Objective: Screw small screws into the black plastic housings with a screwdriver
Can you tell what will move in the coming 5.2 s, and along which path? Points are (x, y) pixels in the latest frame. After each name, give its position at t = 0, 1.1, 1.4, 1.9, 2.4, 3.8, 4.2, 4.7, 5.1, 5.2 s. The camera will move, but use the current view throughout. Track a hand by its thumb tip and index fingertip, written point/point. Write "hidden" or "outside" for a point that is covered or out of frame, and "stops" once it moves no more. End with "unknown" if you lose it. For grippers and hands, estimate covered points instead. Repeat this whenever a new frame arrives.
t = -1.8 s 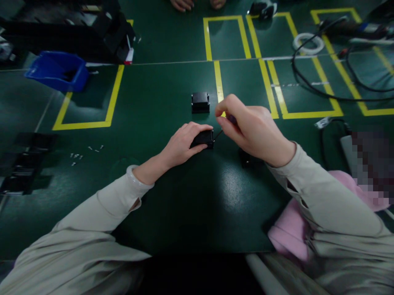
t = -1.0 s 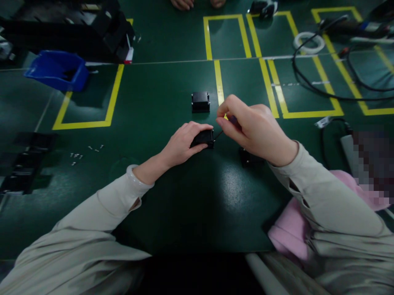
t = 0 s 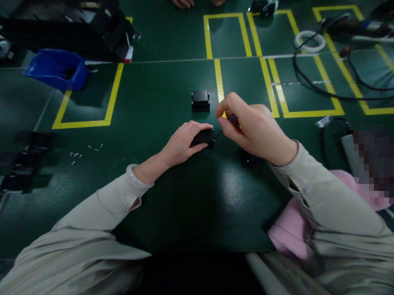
purple-handled screwdriver: (231, 121) (227, 121) (224, 119) (223, 122) (223, 121) (227, 120) (228, 120) (222, 120) (226, 119) (226, 120)
black plastic housing: (203, 138) (199, 136) (197, 135) (193, 133) (193, 133) (201, 137) (199, 136) (190, 131) stops
left hand: (206, 144)/(211, 129) (203, 142)/(207, 127) (201, 141)/(204, 125) (197, 139)/(202, 124) (196, 139)/(201, 123) (205, 143)/(210, 128) (202, 141)/(208, 127) (192, 136)/(197, 121) (192, 135)/(198, 120) (195, 137)/(198, 120)
right hand: (220, 120)/(215, 114) (218, 121)/(216, 115) (214, 119)/(214, 113) (215, 116)/(220, 117) (220, 118)/(218, 114) (219, 118)/(218, 113) (219, 116)/(220, 114) (217, 114)/(222, 116) (223, 113)/(228, 117) (223, 113)/(227, 117)

